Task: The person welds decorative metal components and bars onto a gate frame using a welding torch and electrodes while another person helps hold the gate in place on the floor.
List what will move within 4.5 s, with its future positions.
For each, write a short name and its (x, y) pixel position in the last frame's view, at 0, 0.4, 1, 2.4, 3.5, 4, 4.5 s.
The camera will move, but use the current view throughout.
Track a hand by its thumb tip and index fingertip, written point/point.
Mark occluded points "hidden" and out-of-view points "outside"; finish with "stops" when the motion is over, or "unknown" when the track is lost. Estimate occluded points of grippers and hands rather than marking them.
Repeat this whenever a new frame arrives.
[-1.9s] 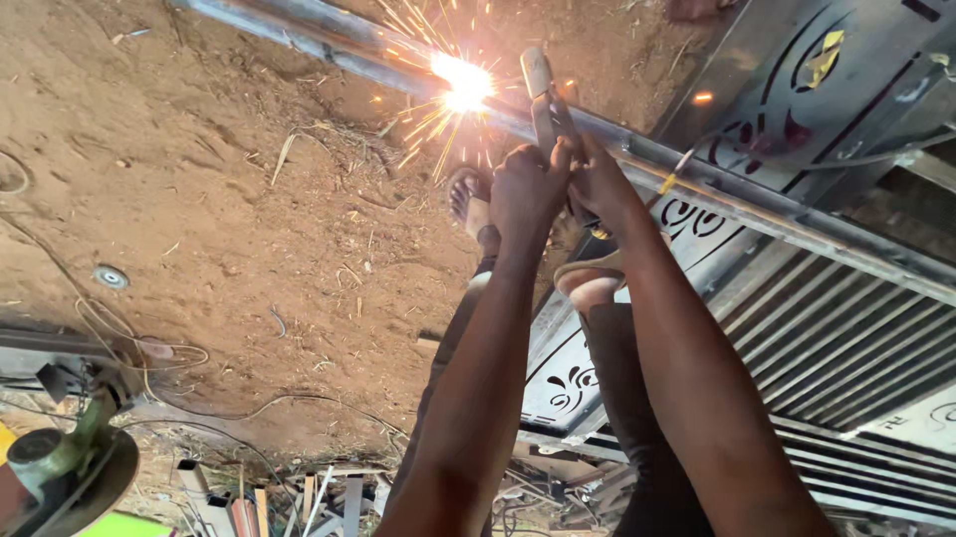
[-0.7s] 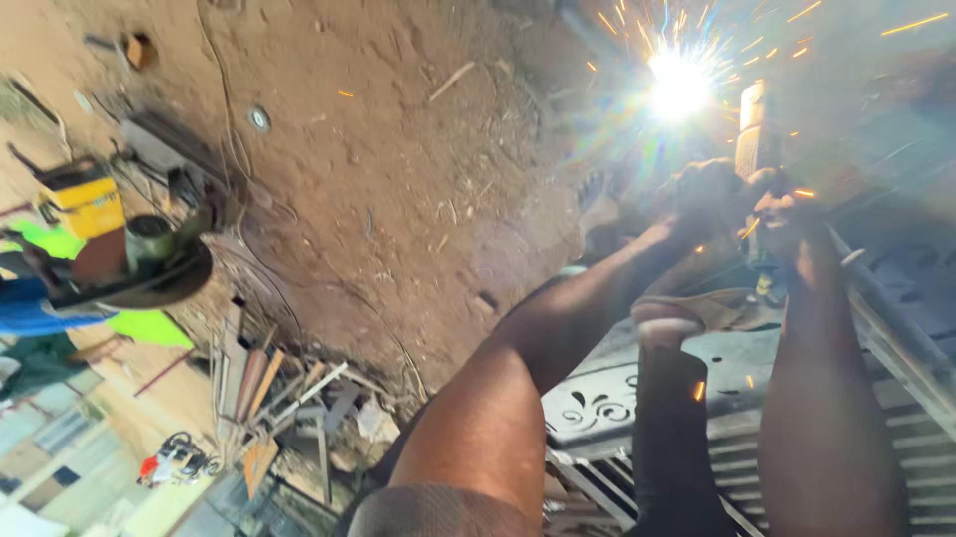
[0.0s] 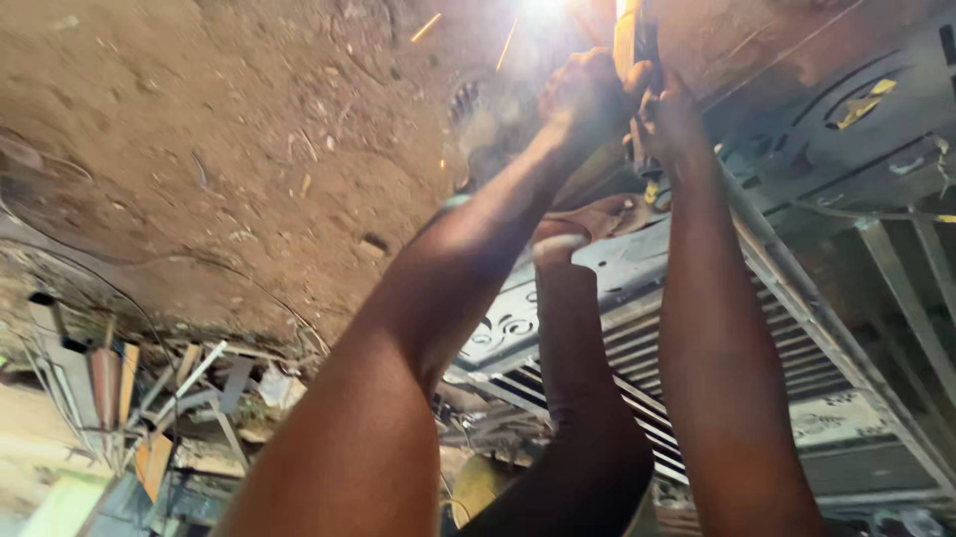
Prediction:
welding electrode holder: (635, 52) (623, 34) (606, 47) (605, 35) (613, 51) (613, 43) (583, 28)
left hand: (645, 69)/(606, 82) (630, 73)/(597, 99) (600, 95)/(578, 107) (593, 89)/(578, 99) (584, 98)/(580, 89) (583, 103)/(578, 95) (573, 110)/(568, 110)
right hand: (650, 105)/(648, 77) (634, 96)/(646, 73) (616, 86)/(645, 61) (615, 74)/(652, 44) (604, 59)/(652, 34) (606, 53)/(654, 20) (591, 99)/(632, 38)

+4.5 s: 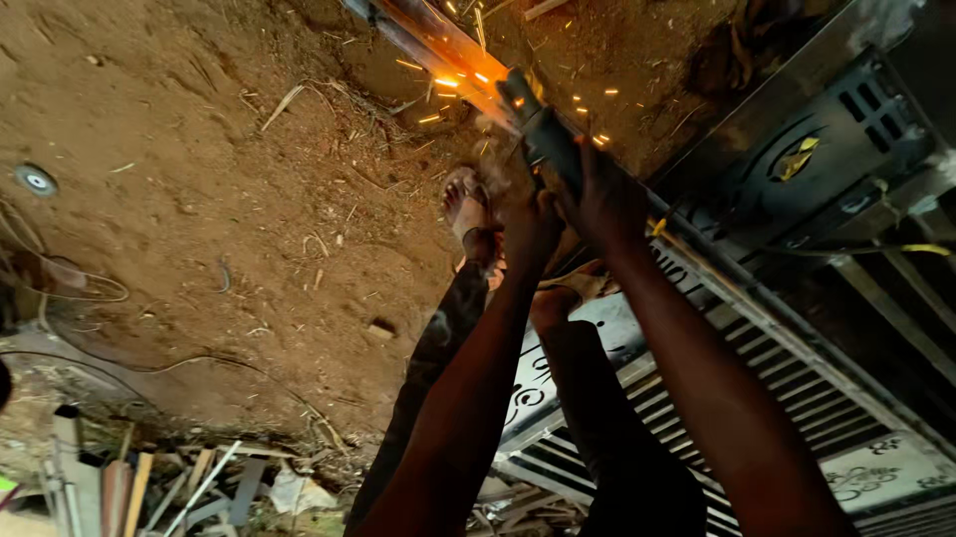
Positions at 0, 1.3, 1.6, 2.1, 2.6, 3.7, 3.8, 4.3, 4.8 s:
welding electrode holder: (544, 131) (486, 141) (492, 142) (486, 140) (494, 146) (495, 141) (494, 140) (498, 147) (502, 139)
left hand: (547, 194)/(544, 194) (498, 164)/(500, 142) (501, 164)/(531, 164) (495, 164)/(528, 160) (503, 163)/(525, 157) (517, 181)/(507, 153) (511, 166)/(511, 150) (511, 165)/(505, 150) (524, 166)/(506, 151)
right hand: (557, 184)/(581, 135) (503, 189)/(510, 147) (504, 193)/(510, 134) (502, 190)/(505, 136) (506, 194)/(507, 136) (500, 179)/(514, 134) (500, 179)/(511, 131) (505, 182)/(516, 133) (510, 172)/(516, 132)

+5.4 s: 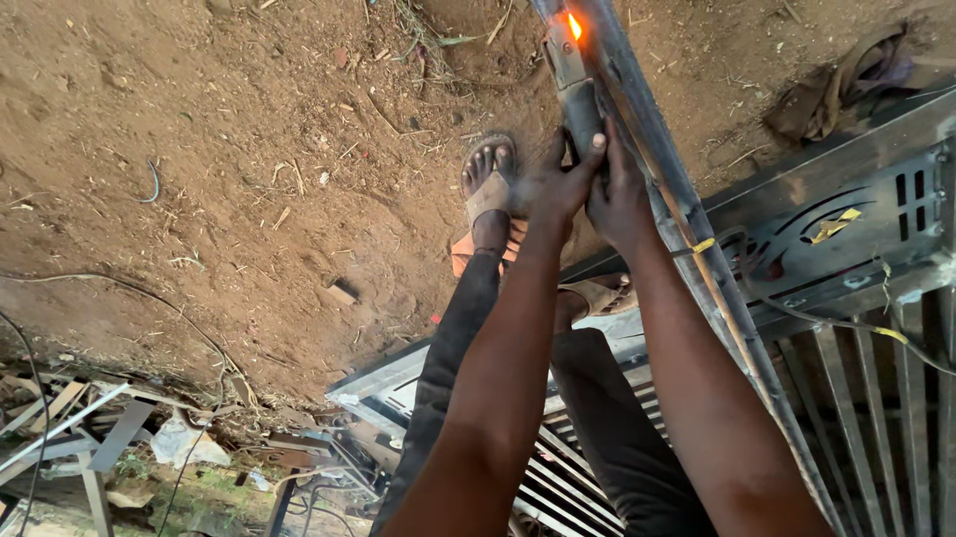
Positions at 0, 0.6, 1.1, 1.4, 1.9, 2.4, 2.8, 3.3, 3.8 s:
welding electrode holder: (577, 101) (596, 113) (595, 111) (560, 102) (599, 98) (623, 61) (595, 149) (647, 150) (533, 144)
left hand: (602, 140)/(561, 130) (588, 135)/(552, 144) (579, 137)/(561, 145) (550, 144)/(547, 154) (589, 184)/(575, 154) (428, 236)/(426, 222) (385, 307)/(387, 296) (379, 332)/(381, 321) (373, 359)/(376, 347)
right hand: (599, 173)/(612, 116) (602, 134)/(583, 136) (621, 115)/(581, 127) (546, 156)/(586, 144) (549, 157)/(642, 115) (644, 123)/(674, 78) (604, 174)/(593, 175) (634, 176)/(623, 171) (520, 150)/(531, 169)

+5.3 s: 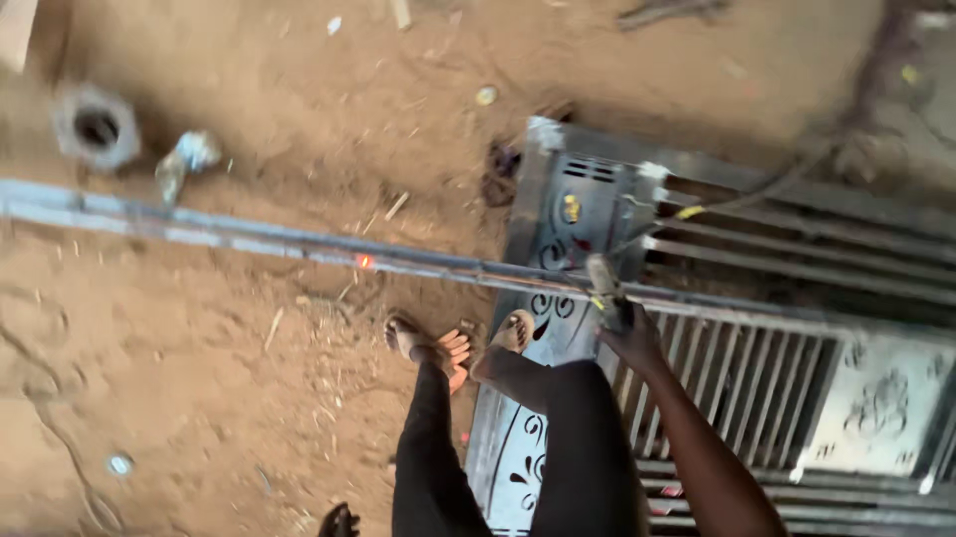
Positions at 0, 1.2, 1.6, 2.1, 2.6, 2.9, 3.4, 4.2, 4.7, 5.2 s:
welding electrode holder: (608, 294) (747, 300) (775, 259) (890, 197) outside outside outside outside outside outside
left hand: (354, 471)/(355, 463) (596, 110)/(580, 121) outside/(764, 14) outside outside outside outside outside outside outside
right hand: (594, 326)/(620, 295) (716, 297)/(731, 316) (754, 242)/(753, 277) (911, 161)/(887, 195) outside outside outside outside outside outside

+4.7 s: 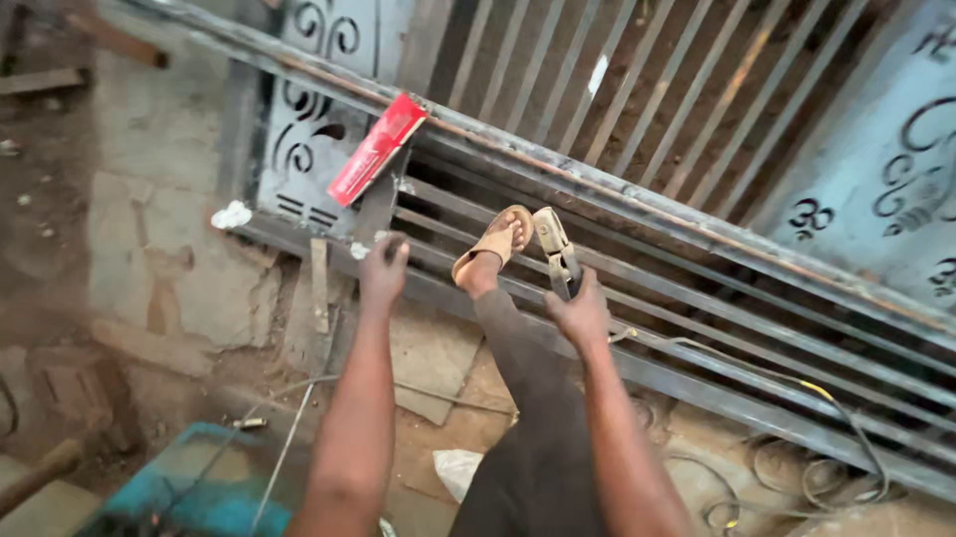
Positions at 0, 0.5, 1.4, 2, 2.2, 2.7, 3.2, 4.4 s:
welding electrode holder: (559, 261) (575, 231) (556, 225) (544, 226) (546, 223) (543, 225) (563, 250) outside
bunch of welding electrodes: hidden hidden hidden (420, 101) (429, 92) (444, 83) (515, 74) outside
left hand: (406, 244)/(400, 235) (420, 107)/(413, 95) (416, 101)/(417, 99) (418, 113)/(414, 106) (427, 102)/(422, 97) (443, 91)/(437, 93) outside outside
right hand: (547, 297)/(581, 272) (552, 255)/(588, 241) (540, 248)/(575, 229) (529, 250)/(564, 229) (532, 247)/(567, 228) (528, 248)/(563, 231) (546, 274)/(571, 269) outside

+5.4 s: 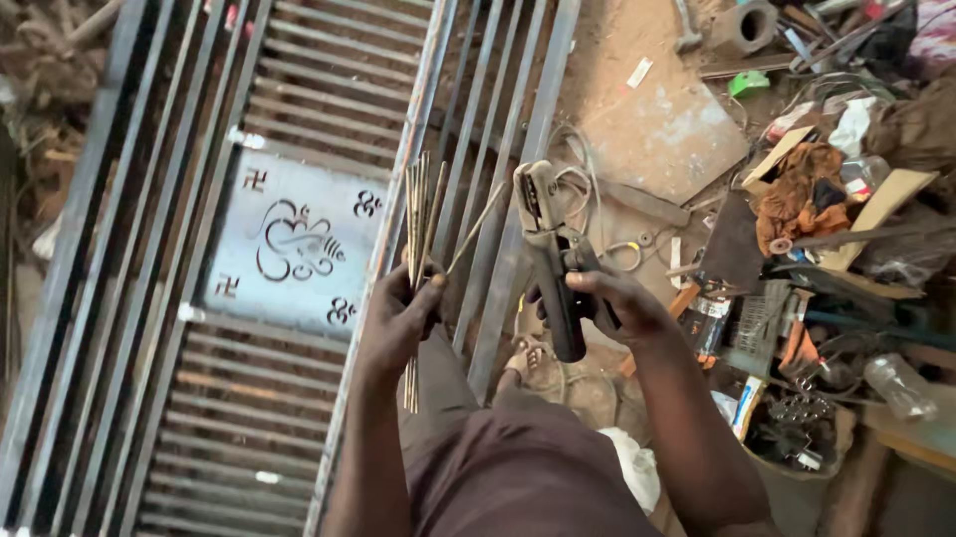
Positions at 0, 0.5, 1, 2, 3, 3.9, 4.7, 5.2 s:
welding electrode holder: (553, 257) (501, 53) outside outside outside outside outside outside
bunch of welding electrodes: (420, 268) (334, 59) outside outside outside outside outside outside
left hand: (439, 279)/(443, 276) (322, 46)/(347, 73) outside outside outside outside outside outside
right hand: (576, 275)/(544, 268) (506, 83)/(497, 81) outside outside outside outside outside outside

